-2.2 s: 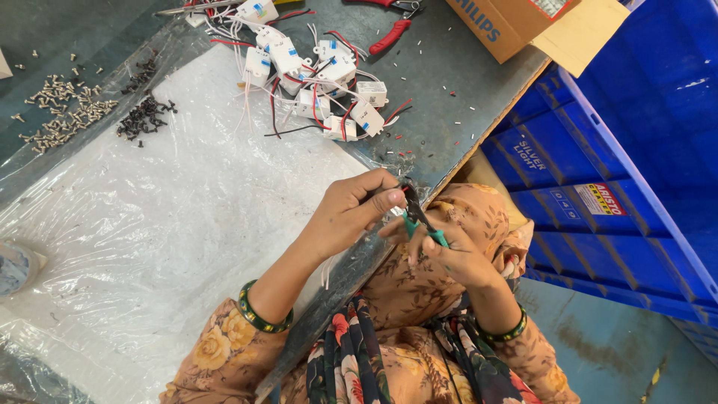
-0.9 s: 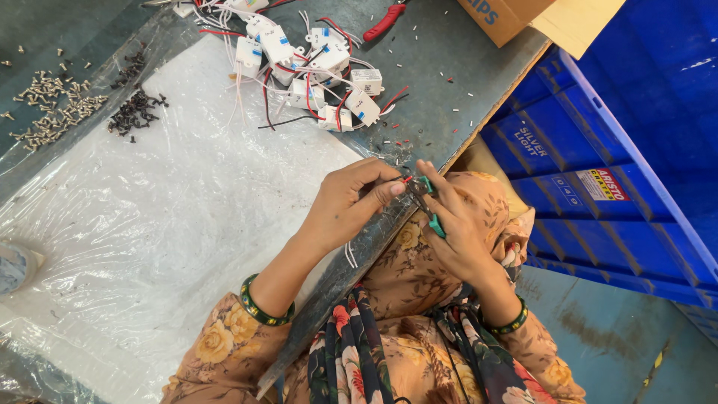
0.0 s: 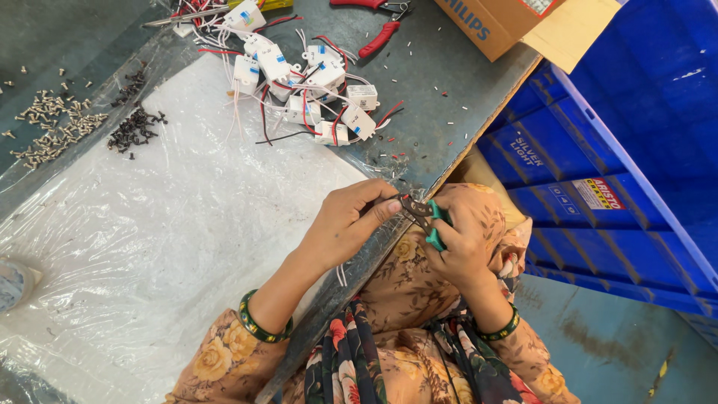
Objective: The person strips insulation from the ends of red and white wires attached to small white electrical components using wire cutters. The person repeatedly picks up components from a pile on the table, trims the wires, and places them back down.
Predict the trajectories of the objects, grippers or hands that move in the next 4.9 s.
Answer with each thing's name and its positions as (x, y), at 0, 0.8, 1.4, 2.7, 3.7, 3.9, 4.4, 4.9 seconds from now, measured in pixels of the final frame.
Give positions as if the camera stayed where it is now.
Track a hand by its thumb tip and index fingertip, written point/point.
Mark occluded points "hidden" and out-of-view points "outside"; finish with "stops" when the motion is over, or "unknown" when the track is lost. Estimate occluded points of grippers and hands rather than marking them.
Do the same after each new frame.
green-handled wire stripper: (424, 215) (423, 216) (424, 215) (423, 211) (418, 220) (473, 198) (438, 198) (424, 200)
left hand: (399, 204)/(395, 206) (400, 205)/(399, 204) (400, 204)/(399, 203) (398, 202)/(397, 196) (400, 199)/(402, 201) (396, 197)/(401, 201) (393, 195)/(400, 190) (392, 194)/(396, 191)
right hand: (413, 233)/(431, 226) (422, 226)/(429, 219) (416, 226)/(427, 221) (430, 241)/(425, 216) (433, 243)/(410, 257) (481, 213)/(443, 222) (432, 223)/(421, 208) (432, 229)/(418, 201)

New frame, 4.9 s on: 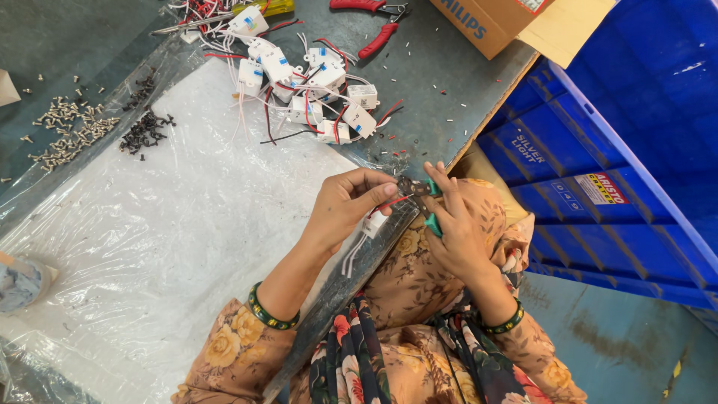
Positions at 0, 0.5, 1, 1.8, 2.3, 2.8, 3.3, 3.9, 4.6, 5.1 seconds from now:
green-handled wire stripper: (423, 196) (422, 197) (426, 205) (427, 205) (425, 207) (438, 199) (425, 202) (423, 216) (424, 220) (416, 222)
left hand: (391, 190)/(395, 187) (392, 192)/(396, 186) (393, 194)/(396, 188) (394, 195)/(397, 191) (392, 195)/(390, 199) (393, 190)/(399, 200) (396, 192)/(398, 199) (397, 197)/(391, 205) (399, 198)/(393, 206) (396, 191)/(397, 204)
right hand: (432, 225)/(418, 197) (432, 228)/(418, 195) (426, 224)/(431, 207) (426, 219)/(435, 215) (423, 223)/(423, 211) (428, 218)/(413, 203) (436, 238)/(418, 208) (415, 236)/(420, 222) (418, 243)/(422, 239) (436, 241)/(417, 263)

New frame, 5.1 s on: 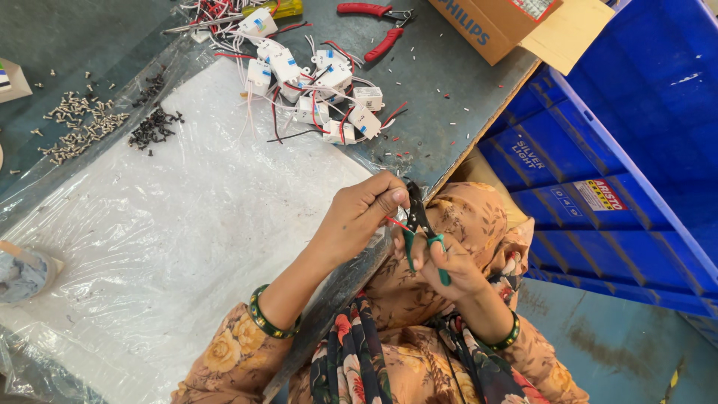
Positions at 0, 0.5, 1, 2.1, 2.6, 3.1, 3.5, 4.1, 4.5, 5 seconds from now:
green-handled wire stripper: (421, 226) (485, 204) (452, 205) (457, 207) (473, 190) (429, 196) (427, 201) (432, 209) stops
small white wired component: hidden (375, 234) (364, 195) (371, 187) (369, 204) (361, 193) (361, 197) (362, 200) (361, 202) (365, 211)
left hand: (402, 194)/(403, 207) (398, 191)/(405, 203) (328, 138)/(340, 140) (390, 225)/(388, 218) (411, 202)/(411, 191) (399, 192)/(400, 186) (399, 195)/(398, 190) (399, 197)/(398, 189) (400, 198)/(400, 191) (404, 201)/(398, 200)
right hand: (440, 245)/(420, 267) (497, 220)/(482, 242) (451, 220)/(438, 230) (456, 225)/(441, 231) (443, 217)/(434, 199) (429, 223)/(418, 181) (430, 222)/(420, 191) (410, 220)/(430, 209) (419, 219)/(435, 213) (414, 225)/(427, 220)

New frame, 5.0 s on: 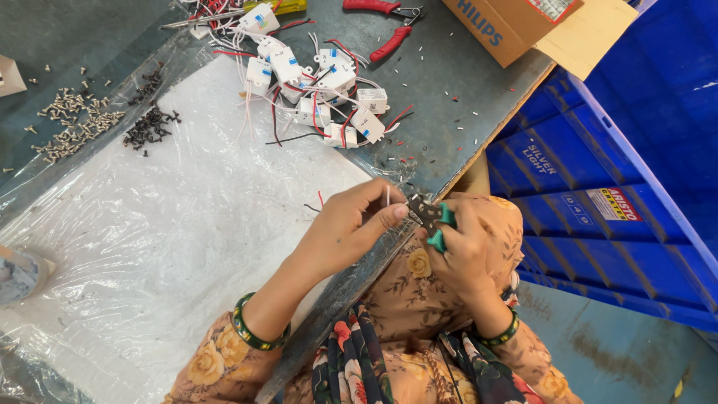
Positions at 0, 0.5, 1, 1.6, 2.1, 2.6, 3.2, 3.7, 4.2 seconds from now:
green-handled wire stripper: (431, 218) (471, 207) (479, 193) (448, 192) (432, 196) (431, 200) (435, 204) (434, 209) (425, 213)
small white wired component: (365, 217) (369, 225) (372, 232) (378, 222) (371, 217) (370, 218) (370, 220) (370, 223) (373, 232)
left hand: (405, 210)/(400, 208) (399, 205)/(405, 211) (395, 213)/(387, 209) (396, 205)/(395, 202) (399, 199)/(399, 193) (397, 202)/(399, 195) (398, 202)/(401, 193) (396, 200)/(398, 193) (396, 200)/(399, 207)
right hand: (415, 232)/(428, 227) (478, 227)/(451, 247) (472, 208)/(449, 218) (439, 202)/(438, 186) (440, 224)/(420, 181) (442, 225)/(420, 187) (437, 224)/(438, 208) (420, 223)/(443, 217) (423, 234)/(422, 220)

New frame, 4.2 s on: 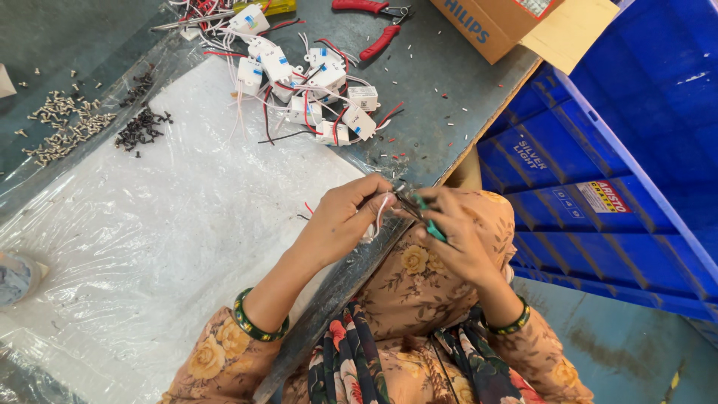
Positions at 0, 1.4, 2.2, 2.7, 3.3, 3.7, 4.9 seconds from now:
green-handled wire stripper: (418, 210) (421, 210) (464, 201) (482, 202) (502, 201) (514, 224) (453, 195)
small white wired component: (367, 230) hidden (363, 218) (453, 161) (637, 44) hidden hidden
small white wired component: (359, 121) (359, 121) (359, 121) (359, 121) (359, 121) (359, 121) (391, 145)
left hand: (389, 198)/(392, 205) (390, 199)/(390, 192) (383, 191)/(393, 194) (391, 204)/(398, 202) outside outside (415, 170)/(421, 124)
right hand: (417, 231)/(415, 217) (424, 233)/(427, 215) (471, 221)/(454, 240) (492, 219)/(470, 232) (507, 221)/(487, 233) (520, 247)/(501, 258) (455, 220)/(438, 226)

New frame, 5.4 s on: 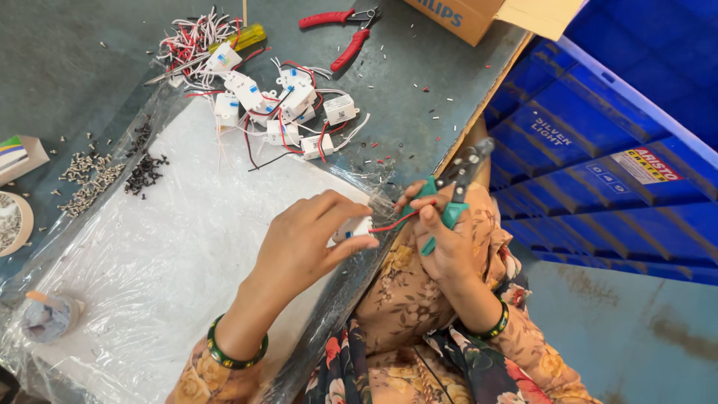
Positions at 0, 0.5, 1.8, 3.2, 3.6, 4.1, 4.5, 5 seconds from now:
green-handled wire stripper: (449, 190) (418, 181) (385, 208) (397, 212) (398, 210) (392, 220) (385, 234) (384, 236)
small white wired component: (352, 229) (365, 220) (325, 228) (326, 226) (328, 225) hidden hidden hidden
left hand: (373, 248)/(364, 215) (381, 250)/(370, 217) (350, 212)/(351, 201) (350, 214)/(350, 203) (351, 213)/(351, 202) (350, 214)/(353, 223) (350, 215)/(350, 241) (349, 218)/(352, 240)
right hand: (425, 212)/(416, 208) (396, 215)/(389, 211) (381, 231)/(361, 196) (375, 230)/(404, 223) (374, 228)/(403, 221) (380, 243)/(388, 235) (390, 261)/(380, 260) (401, 251)/(372, 257)

